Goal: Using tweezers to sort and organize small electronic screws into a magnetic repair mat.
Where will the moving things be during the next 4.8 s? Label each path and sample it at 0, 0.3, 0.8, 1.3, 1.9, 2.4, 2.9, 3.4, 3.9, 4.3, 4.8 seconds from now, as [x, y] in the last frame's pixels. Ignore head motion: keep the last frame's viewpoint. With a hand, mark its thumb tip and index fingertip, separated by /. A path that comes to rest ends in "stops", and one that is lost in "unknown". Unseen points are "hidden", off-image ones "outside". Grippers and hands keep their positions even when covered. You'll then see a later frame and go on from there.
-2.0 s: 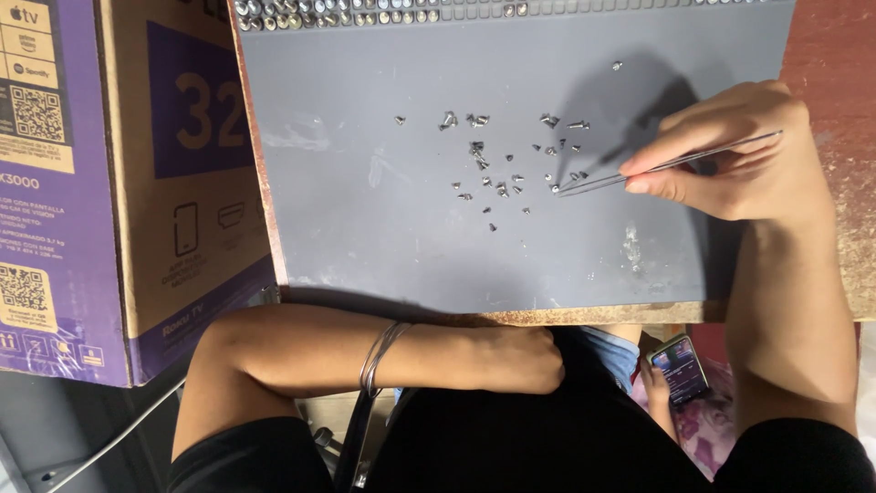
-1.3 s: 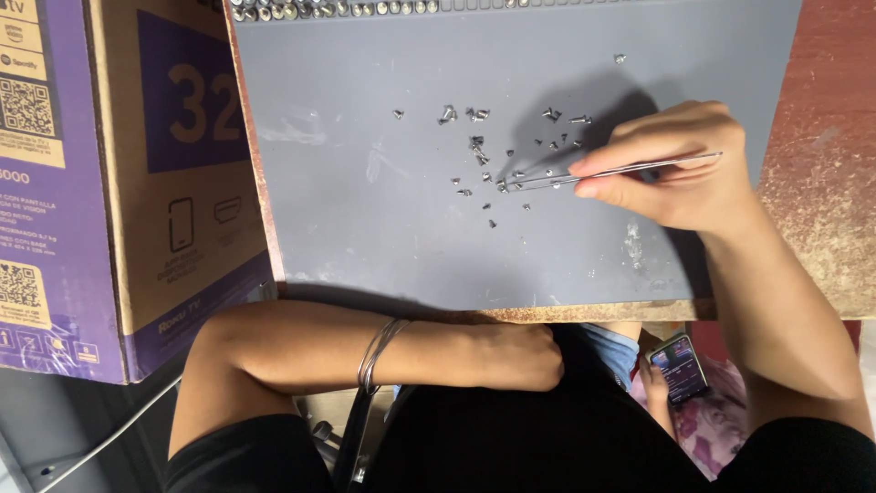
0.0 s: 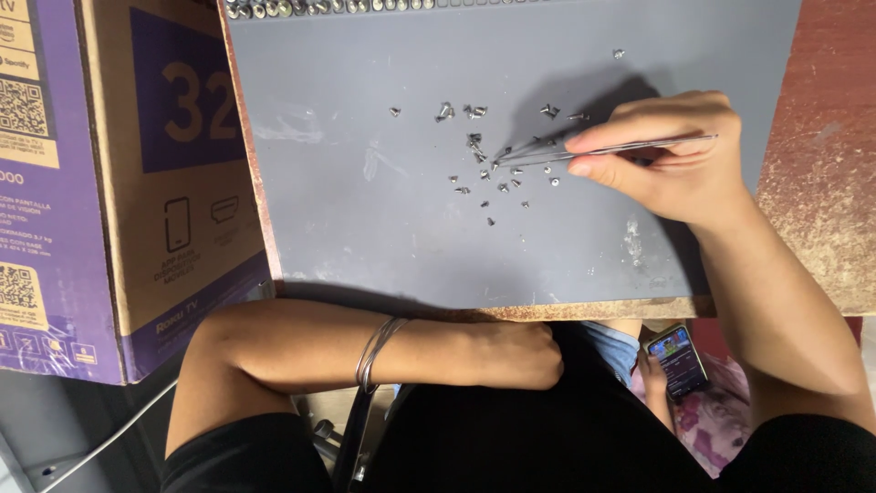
metal tweezers: [608, 151] [618, 139] [592, 151] [585, 151] [576, 137] [576, 134] [586, 137] [537, 115] [538, 112] [535, 111] [829, 57]
silver screw: [474, 138] [474, 138] [474, 138] [473, 140] [468, 134] [468, 132] [443, 112] [443, 112] [440, 111] [435, 114] outside
right hand: [568, 167]/[578, 144] [575, 153]/[584, 133] [552, 165]/[562, 144] [543, 166]/[554, 141] [536, 148]/[546, 127] [535, 141]/[547, 124] [544, 152]/[554, 126] [494, 123]/[500, 106] [493, 118]/[501, 106] [492, 117]/[501, 105] [777, 34]/[784, 41]

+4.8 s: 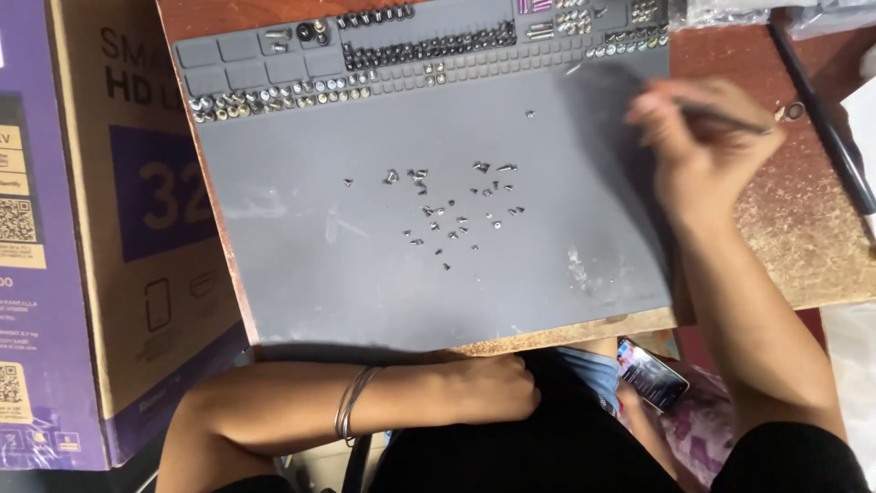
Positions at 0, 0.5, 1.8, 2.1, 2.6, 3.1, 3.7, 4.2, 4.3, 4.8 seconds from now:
metal tweezers: [684, 104] [711, 48] [661, 60] [659, 57] [661, 58] [610, 155] [608, 153] [613, 156] [610, 154] [628, 141]
silver screw: [575, 68] [612, 12] [567, 32] [566, 31] [566, 32] hidden hidden hidden hidden hidden
long silver screw: [506, 167] [506, 167] [506, 167] [506, 167] [506, 167] [506, 167] [511, 165] [514, 164] [512, 164] [522, 146]
right hand: [642, 90]/[649, 94] [687, 33]/[691, 31] [630, 52]/[639, 41] [627, 48]/[637, 41] [632, 50]/[644, 41] [574, 162]/[585, 146] [568, 158]/[579, 147] [576, 160]/[582, 150] [573, 160]/[582, 150] [588, 140]/[599, 134]

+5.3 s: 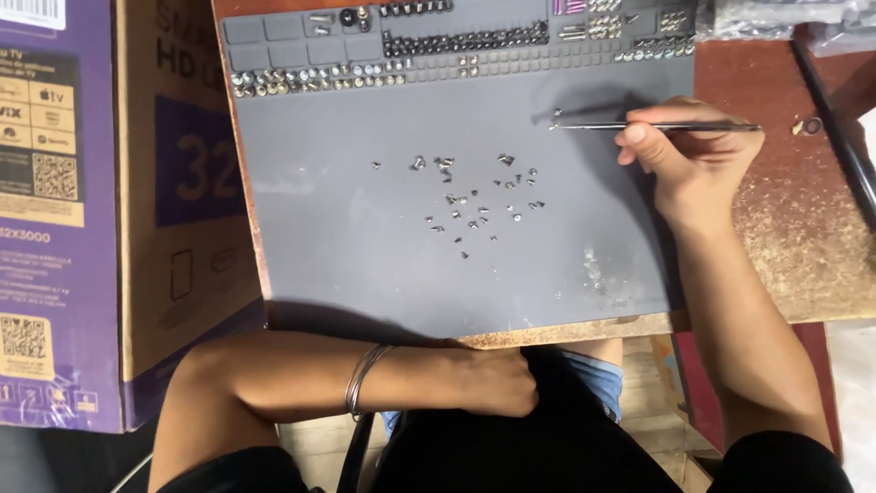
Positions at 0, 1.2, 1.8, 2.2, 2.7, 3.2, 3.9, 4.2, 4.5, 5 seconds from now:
metal tweezers: [658, 126] [739, 51] [732, 46] [737, 46] [642, 154] [610, 159] [599, 159] [601, 154] [620, 155] [610, 191]
long silver screw: [553, 126] [640, 14] stops
left hand: [505, 384]/[502, 394] [489, 396]/[482, 405] [446, 331]/[441, 338] [443, 324]/[437, 331] [486, 372]/[479, 383] [484, 383]/[476, 395] [476, 386]/[470, 401] stops
right hand: [629, 121]/[634, 116] [717, 33]/[720, 39] [709, 30]/[717, 29] [718, 34]/[731, 31] [604, 158]/[618, 147] [579, 165]/[591, 151] [563, 163]/[573, 149] [567, 157]/[576, 145] [583, 157]/[598, 147] [581, 202]/[587, 190]

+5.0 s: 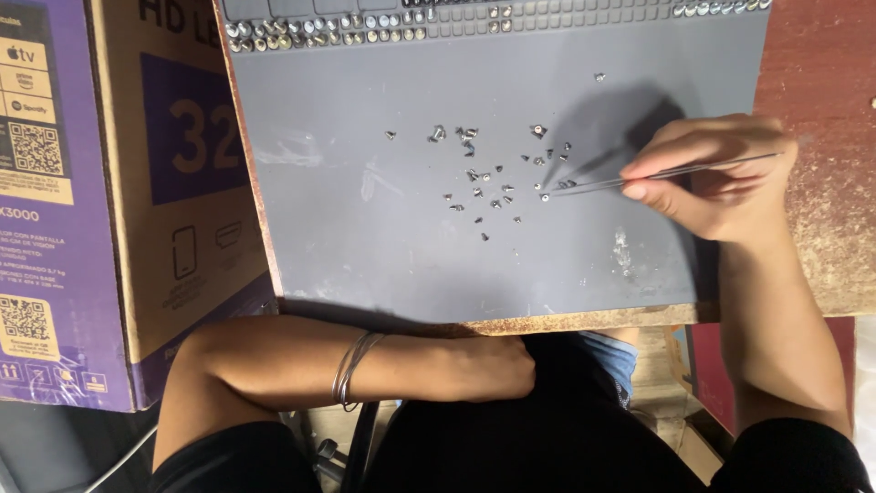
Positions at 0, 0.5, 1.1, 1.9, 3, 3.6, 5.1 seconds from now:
metal tweezers: [662, 174] [661, 178] [657, 177] [809, 52] [799, 55] [794, 60] [838, 22]
round-headed silver screw: [545, 197] [545, 197] [546, 197] [697, 14] [667, 14] [664, 19] outside
right hand: [627, 184]/[635, 171] [620, 190]/[628, 174] [614, 190]/[626, 175] [802, 46]/[824, 43] [760, 34]/[764, 37] [754, 44]/[765, 40] [817, 2]/outside

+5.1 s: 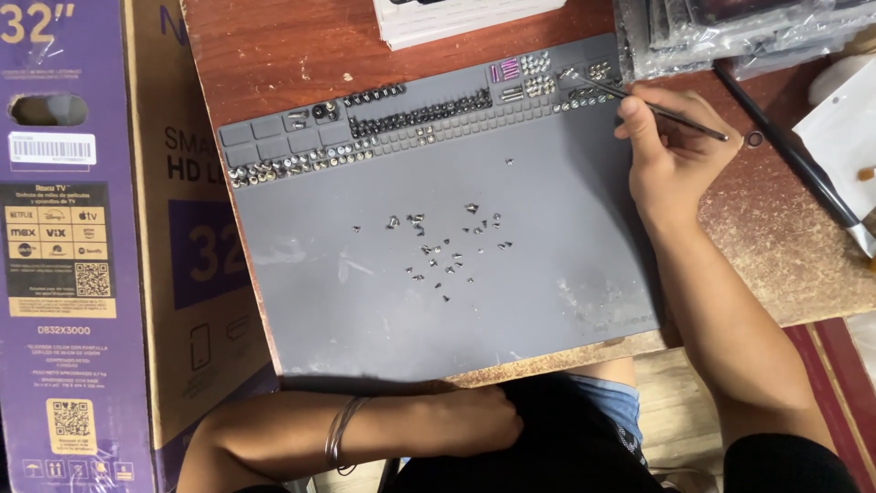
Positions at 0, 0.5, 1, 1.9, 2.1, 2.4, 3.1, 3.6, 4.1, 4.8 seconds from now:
metal tweezers: [649, 105] [624, 82] [606, 77] [608, 75] [609, 74] [610, 75] [610, 75] [552, 191] [550, 189] [539, 189]
round-headed silver screw: [569, 73] [551, 55] [537, 48] [542, 55] [539, 53] [539, 57] [539, 57] hidden hidden hidden
right hand: [628, 96]/[635, 91] [597, 75]/[605, 68] [580, 68]/[590, 62] [580, 66]/[585, 62] [581, 64]/[588, 62] [582, 65]/[589, 63] [582, 66]/[592, 60] [518, 201]/[524, 192] [516, 195]/[523, 188] [504, 198]/[513, 189]

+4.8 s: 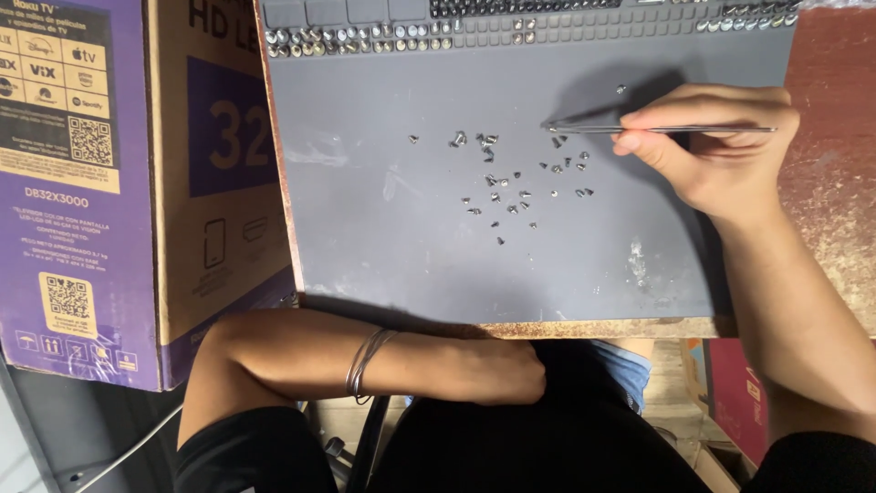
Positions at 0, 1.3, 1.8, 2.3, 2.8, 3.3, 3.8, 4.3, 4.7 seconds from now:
metal tweezers: [665, 129] [606, 176] [614, 163] [567, 220] [570, 220] [571, 219] [573, 218] [578, 212] [580, 213]
small silver screw: [502, 182] [506, 175] [510, 161] stops
right hand: [614, 132]/[630, 122] [564, 190]/[572, 173] [568, 172]/[580, 154] [535, 234]/[538, 215] [536, 232]/[541, 216] [538, 229]/[539, 216] [537, 225]/[542, 215] [543, 216]/[547, 208] [544, 218]/[549, 207]

